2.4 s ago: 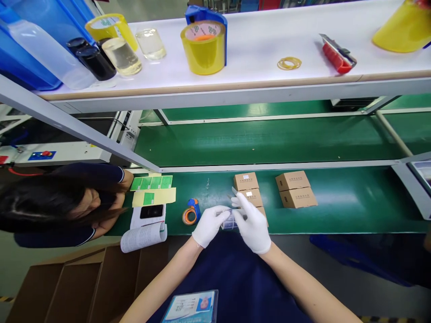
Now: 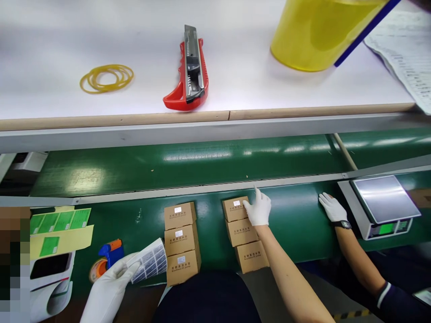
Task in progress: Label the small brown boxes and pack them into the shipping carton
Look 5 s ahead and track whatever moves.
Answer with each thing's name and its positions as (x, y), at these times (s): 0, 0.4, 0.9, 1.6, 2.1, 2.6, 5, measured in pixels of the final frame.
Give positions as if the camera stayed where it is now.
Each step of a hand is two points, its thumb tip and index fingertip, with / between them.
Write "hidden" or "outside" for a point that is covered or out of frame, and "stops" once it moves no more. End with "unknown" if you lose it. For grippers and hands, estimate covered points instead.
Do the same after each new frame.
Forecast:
label sheet: (150, 261) (150, 259) (148, 262) (147, 260) (144, 255) (142, 255) (154, 274)
stack of three small brown boxes: (244, 233) (244, 233) (244, 233) (244, 233) (244, 233) (244, 233) outside
left hand: (142, 268)/(139, 260) (144, 267)/(140, 259) (140, 273)/(137, 262) (137, 280)/(133, 268) (134, 279)/(132, 265) (129, 276)/(129, 261) outside
right hand: (247, 201)/(252, 188) (249, 222)/(245, 213) (246, 224)/(240, 214) (261, 229)/(263, 225) (258, 250)/(256, 255) (257, 249)/(257, 255) outside

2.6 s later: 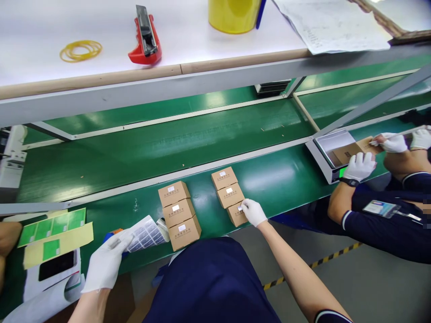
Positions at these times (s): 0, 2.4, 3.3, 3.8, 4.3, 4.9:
label sheet: (145, 234) (159, 250) stops
stack of three small brown boxes: (231, 196) outside outside outside stops
left hand: (134, 237)/(132, 230) outside unknown
right hand: (244, 205)/(244, 209) outside outside unknown

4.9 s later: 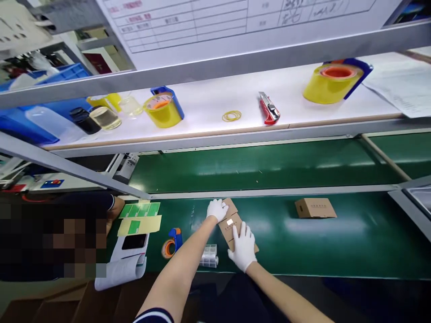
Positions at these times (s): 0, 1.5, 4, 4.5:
stack of three small brown boxes: (233, 226) outside hidden hidden
small brown box: (315, 208) (315, 208) (315, 208) (282, 209)
small brown box: hidden hidden (280, 275) (291, 235)
left hand: (228, 207)/(225, 206) outside outside (215, 275)/(218, 272)
right hand: (232, 252)/(235, 227) outside outside (277, 220)/(292, 208)

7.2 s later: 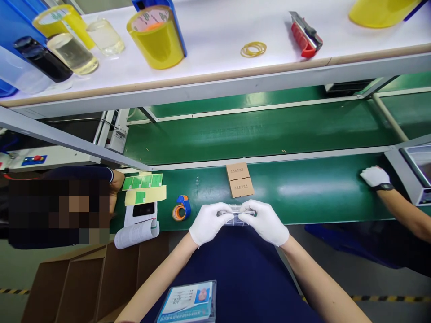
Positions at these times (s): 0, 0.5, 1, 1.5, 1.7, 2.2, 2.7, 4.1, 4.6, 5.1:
label sheet: (234, 215) (234, 215) (231, 212) (234, 215) (233, 215) (231, 212) (230, 219) (213, 202) (213, 203) (211, 199)
left hand: (233, 215)/(234, 216) (228, 209)/(229, 210) (225, 211)/(228, 212) (226, 212)/(229, 211) (226, 209)/(228, 211) (226, 206)/(230, 208) (226, 207)/(229, 215) (202, 186)/(198, 181) (201, 186)/(197, 181) (199, 183)/(193, 177)
right hand: (242, 215)/(241, 217) (242, 208)/(241, 203) (240, 212)/(240, 216) (242, 211)/(240, 212) (242, 210)/(242, 213) (248, 208)/(242, 208) (241, 212)/(236, 198) (239, 163)/(236, 151) (238, 163)/(232, 151) (250, 172)/(249, 166)

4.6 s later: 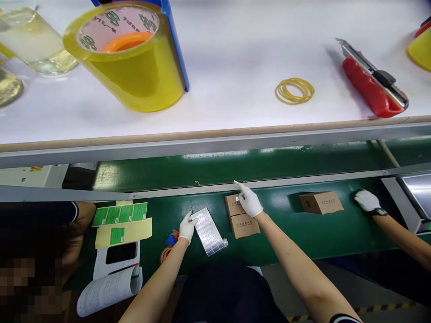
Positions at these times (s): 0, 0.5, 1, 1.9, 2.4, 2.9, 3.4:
small brown box: (321, 203) (321, 203) (321, 203) (320, 204) (262, 252) (250, 248) (250, 248)
left hand: (196, 219)/(192, 211) (194, 216)/(187, 207) (195, 234)/(186, 227) (199, 254)/(195, 248) (203, 255)/(201, 256) unknown
right hand: (242, 197)/(235, 182) (257, 209)/(254, 200) (249, 218)/(245, 208) (327, 197)/(342, 191) (265, 247)/(275, 227) (264, 241)/(261, 239) (254, 240)/(254, 244)

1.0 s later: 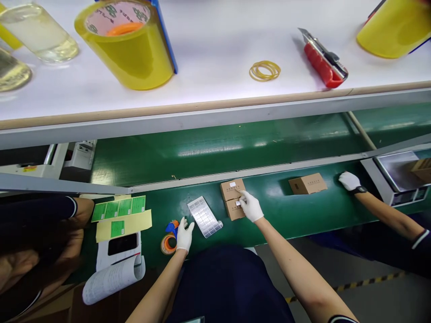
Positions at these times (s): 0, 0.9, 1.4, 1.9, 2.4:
small brown box: (308, 184) (307, 186) (256, 231) (244, 229) (244, 229)
left hand: (193, 222)/(185, 216) (198, 240)/(194, 235) (202, 240)/(200, 242) unknown
right hand: (242, 201)/(238, 192) (312, 178)/(325, 172) (258, 226)/(267, 208) (256, 219)/(254, 219) (248, 220)/(248, 224)

